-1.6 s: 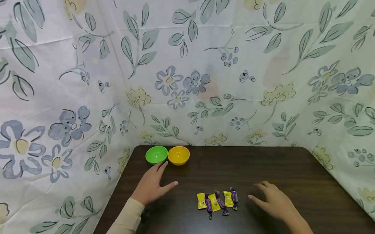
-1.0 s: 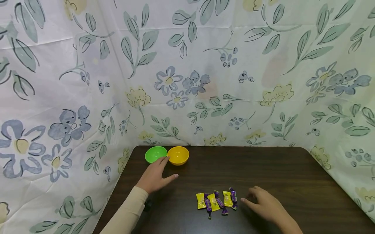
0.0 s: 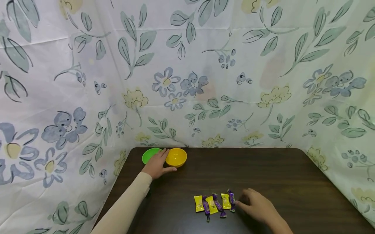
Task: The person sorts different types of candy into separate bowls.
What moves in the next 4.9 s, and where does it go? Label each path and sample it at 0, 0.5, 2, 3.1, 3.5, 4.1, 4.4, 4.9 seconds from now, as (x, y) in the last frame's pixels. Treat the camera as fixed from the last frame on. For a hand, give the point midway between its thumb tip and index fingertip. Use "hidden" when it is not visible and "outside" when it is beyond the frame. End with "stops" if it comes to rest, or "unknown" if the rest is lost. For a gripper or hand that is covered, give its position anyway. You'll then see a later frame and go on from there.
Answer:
purple wrapped candy: (232, 200) (232, 200) (233, 196) (232, 190) (225, 185) (206, 176) (195, 169) (187, 161)
right hand: (237, 204) (236, 204) (234, 203) (233, 195) (226, 190) (206, 180) (196, 173) (188, 165)

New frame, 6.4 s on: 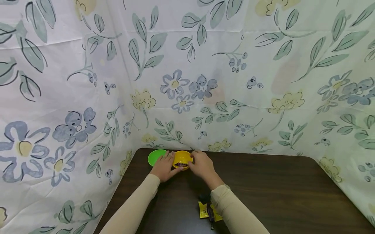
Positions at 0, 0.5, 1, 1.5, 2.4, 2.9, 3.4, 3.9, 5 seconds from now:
purple wrapped candy: (224, 211) (224, 211) (224, 211) (224, 211) (223, 210) (223, 208) (226, 200) (223, 188) (200, 171)
right hand: (189, 161) (195, 165) (203, 177) (214, 193) (220, 215) (221, 214) (224, 207) (221, 195) (199, 177)

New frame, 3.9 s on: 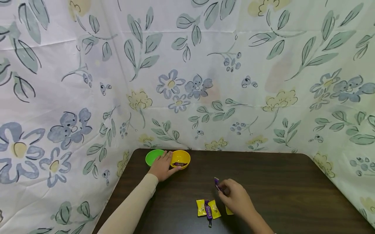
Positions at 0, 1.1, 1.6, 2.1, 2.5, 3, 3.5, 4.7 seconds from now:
purple wrapped candy: (220, 186) (197, 169) (193, 164) (190, 159) (188, 157) (185, 158) (180, 163) (180, 163)
right hand: (218, 192) (196, 176) (192, 169) (190, 165) (188, 163) (185, 159) (190, 160) (203, 199)

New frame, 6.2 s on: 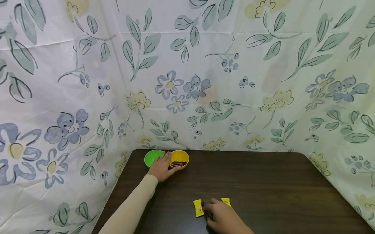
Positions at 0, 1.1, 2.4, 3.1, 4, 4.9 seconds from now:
purple wrapped candy: (207, 211) (207, 210) (204, 191) (196, 166) (178, 162) (179, 161)
right hand: (205, 218) (207, 216) (206, 196) (197, 170) (181, 162) (195, 171)

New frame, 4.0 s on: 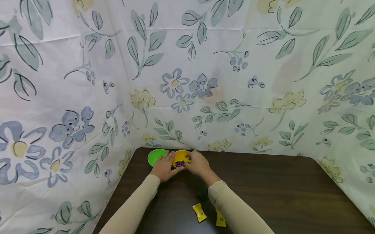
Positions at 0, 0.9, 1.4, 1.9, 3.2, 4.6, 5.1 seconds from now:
left hand: (178, 161) (179, 160) (179, 160) (174, 159) (155, 157) stops
right hand: (185, 162) (199, 173) (213, 184) (225, 193) (233, 209) (230, 210) (229, 210)

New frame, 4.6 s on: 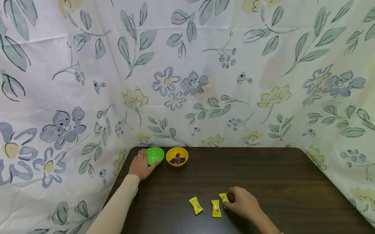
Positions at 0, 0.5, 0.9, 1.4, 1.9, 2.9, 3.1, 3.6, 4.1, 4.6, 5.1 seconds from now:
yellow wrapped candy: (225, 200) (225, 198) (224, 198) (222, 194) (216, 190) (196, 182) (193, 181) (185, 175) (180, 164) (175, 160) (171, 156)
right hand: (225, 202) (223, 202) (225, 202) (223, 199) (216, 193) (196, 185) (193, 184) (185, 177) (180, 167) (174, 161) (171, 158)

